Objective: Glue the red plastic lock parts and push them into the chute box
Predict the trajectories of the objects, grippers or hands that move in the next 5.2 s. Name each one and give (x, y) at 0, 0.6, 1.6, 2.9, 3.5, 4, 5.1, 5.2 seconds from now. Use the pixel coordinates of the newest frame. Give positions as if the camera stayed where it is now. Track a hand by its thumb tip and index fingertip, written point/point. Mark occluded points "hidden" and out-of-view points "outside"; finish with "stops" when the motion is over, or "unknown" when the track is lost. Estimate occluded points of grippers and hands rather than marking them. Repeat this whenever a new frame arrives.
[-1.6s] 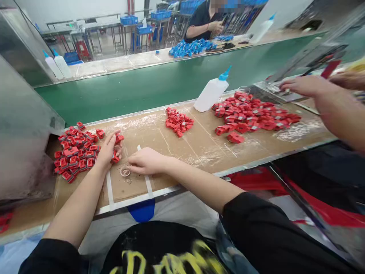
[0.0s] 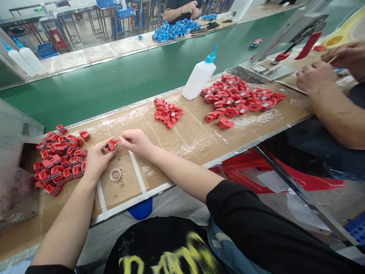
red plastic lock housing: (112, 144) (105, 144) (105, 150) (111, 149) (147, 147) (202, 122) stops
red plastic lock housing: hidden hidden hidden hidden (85, 151) (92, 146) (113, 147) (113, 147)
thin glue applicator stick: (117, 142) hidden hidden hidden hidden (117, 163) (117, 145) (117, 144)
small red plastic insert: hidden hidden (102, 148) (111, 147) hidden hidden hidden hidden
left hand: (117, 149)/(115, 139) (113, 146)/(105, 140) (111, 151)/(107, 146) (119, 151)/(117, 144) (63, 138)/(81, 135) (85, 136)/(98, 142) (122, 152)/(117, 141) (123, 153)/(117, 141)
right hand: (121, 137)/(132, 142) (146, 129)/(152, 128) (105, 151)/(100, 150) (111, 158)/(100, 149) (145, 155)/(144, 144) (121, 160)/(135, 159) (117, 140)/(129, 145) (118, 138)/(129, 144)

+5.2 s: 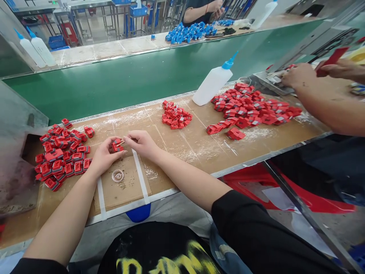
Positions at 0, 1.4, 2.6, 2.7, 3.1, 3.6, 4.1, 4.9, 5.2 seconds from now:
red plastic lock housing: (117, 145) (113, 143) (109, 140) (109, 142) (116, 145) (120, 148) (213, 138) stops
thin glue applicator stick: (121, 143) hidden hidden hidden hidden hidden hidden (118, 156) (117, 149)
small red plastic insert: hidden hidden (111, 137) (111, 139) (116, 142) (120, 147) hidden hidden hidden
left hand: (127, 153)/(122, 140) (119, 147)/(115, 137) (120, 147)/(111, 129) (119, 147)/(113, 131) (124, 151)/(120, 139) (124, 151)/(126, 143) (90, 174)/(94, 160) (117, 160)/(115, 148) (118, 160)/(116, 147)
right hand: (124, 138)/(135, 144) (151, 102)/(149, 99) (113, 140)/(114, 130) (113, 144)/(112, 127) (115, 157)/(106, 139) (118, 161)/(110, 147) (162, 149)/(162, 139) (121, 151)/(133, 155) (119, 148)/(129, 152)

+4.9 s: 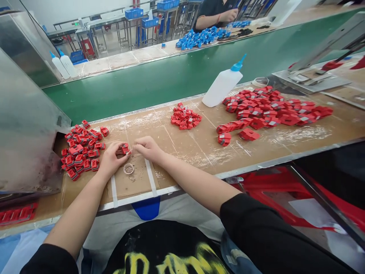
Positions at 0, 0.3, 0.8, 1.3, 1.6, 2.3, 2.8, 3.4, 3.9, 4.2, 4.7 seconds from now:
red plastic lock housing: (123, 150) (126, 149) (126, 150) (123, 146) (122, 146) (130, 145) (128, 147) (126, 143) (132, 144) (171, 138) (209, 133)
thin glue applicator stick: (131, 151) (130, 146) (129, 147) hidden hidden hidden hidden hidden hidden hidden (129, 165)
left hand: (129, 155)/(127, 145) (130, 155)/(128, 144) (130, 155)/(128, 145) (128, 152)/(123, 141) (128, 151)/(123, 139) (136, 151)/(137, 141) (136, 151)/(137, 142) (132, 146)/(130, 138) (137, 145)/(135, 139) (107, 163)/(101, 157) (125, 149)/(118, 137)
right hand: (133, 147)/(143, 151) (131, 144)/(140, 149) (133, 143)/(143, 147) (149, 135)/(157, 139) (181, 130)/(181, 129) (130, 140)/(127, 136) (130, 143)/(129, 143) (131, 145)/(125, 131) (130, 155)/(121, 141) (167, 143)/(168, 135) (129, 165)/(139, 165)

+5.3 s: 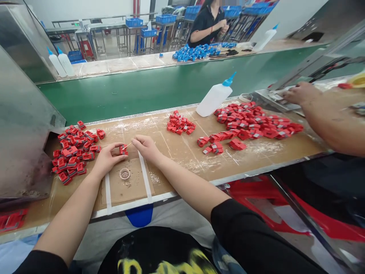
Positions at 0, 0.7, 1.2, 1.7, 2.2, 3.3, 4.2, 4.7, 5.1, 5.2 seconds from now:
red plastic lock housing: (123, 150) (123, 151) (121, 147) (120, 146) (124, 149) (126, 149) (207, 140) stops
red plastic lock housing: hidden hidden hidden hidden hidden hidden (107, 140) (117, 148) (120, 150) (120, 150)
thin glue applicator stick: (129, 145) (128, 146) (128, 169) hidden hidden hidden hidden (124, 170) (126, 146) (125, 147)
left hand: (129, 157)/(125, 145) (129, 157)/(125, 146) (127, 153)/(122, 142) (125, 150)/(121, 141) (127, 156)/(124, 144) (130, 155)/(130, 145) (110, 144)/(111, 139) (124, 154)/(121, 142) (128, 156)/(125, 144) (128, 156)/(125, 144)
right hand: (132, 140)/(141, 146) (130, 142)/(140, 148) (126, 169)/(140, 167) (179, 130)/(180, 132) (132, 149)/(131, 146) (124, 157)/(119, 141) (150, 155)/(156, 153) (128, 169)/(136, 168) (129, 142)/(138, 149) (128, 143)/(137, 149)

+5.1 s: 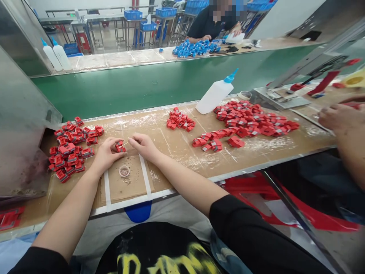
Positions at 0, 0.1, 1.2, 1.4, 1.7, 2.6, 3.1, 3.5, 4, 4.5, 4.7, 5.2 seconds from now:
red plastic lock housing: (119, 147) (119, 147) (119, 144) (118, 145) (121, 145) (118, 145) (117, 141) (120, 141) (123, 143) (129, 141) (121, 150) (144, 145)
thin glue applicator stick: (125, 143) (124, 143) (129, 159) (126, 166) (126, 167) stops
small red plastic insert: hidden hidden hidden hidden (170, 123) (118, 142) (116, 138) (119, 138) (119, 141) (118, 144) hidden hidden
left hand: (127, 153)/(124, 141) (127, 153)/(124, 141) (127, 151)/(122, 138) (127, 150)/(122, 139) (127, 150)/(122, 139) (121, 147)/(116, 141) (123, 146)/(116, 131) (121, 143)/(123, 136) (124, 146)/(125, 139) (121, 151)/(124, 144) (122, 152)/(125, 148) (89, 154)/(95, 151)
right hand: (128, 139)/(138, 145) (127, 140)/(136, 146) (128, 152)/(141, 156) (129, 154)/(142, 156) (169, 126)/(168, 123) (117, 139)/(119, 143) (119, 141)/(116, 138) (121, 144)/(116, 132) (122, 145)/(115, 140) (122, 149)/(112, 142) (117, 159)/(107, 147) (169, 144)/(169, 136)

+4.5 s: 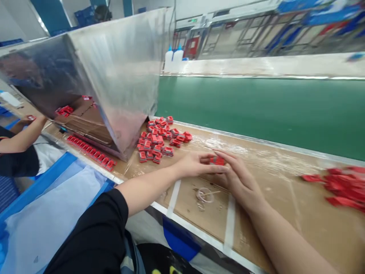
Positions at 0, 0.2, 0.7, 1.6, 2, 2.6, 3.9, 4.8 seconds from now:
red plastic lock housing: (217, 161) (202, 164) (244, 179) outside stops
red plastic lock housing: hidden hidden hidden (218, 158) (218, 165) (218, 164) (209, 154) (214, 160)
thin glue applicator stick: (211, 193) (211, 193) (213, 192) (215, 189) (231, 165) (227, 166) hidden hidden
small red plastic insert: hidden hidden hidden hidden hidden hidden (258, 156) (218, 157)
left hand: (223, 170)/(221, 163) (225, 172)/(221, 168) (173, 149)/(178, 151) (227, 169)/(222, 154) (224, 177)/(223, 156) (224, 177)/(223, 158) (219, 167)/(217, 149) (224, 172)/(222, 158)
right hand: (224, 168)/(212, 153) (211, 174)/(206, 156) (328, 215)/(326, 201) (225, 193)/(245, 203) (245, 164)/(258, 178) (237, 165)/(252, 177) (265, 152)/(259, 152) (225, 161)/(216, 156)

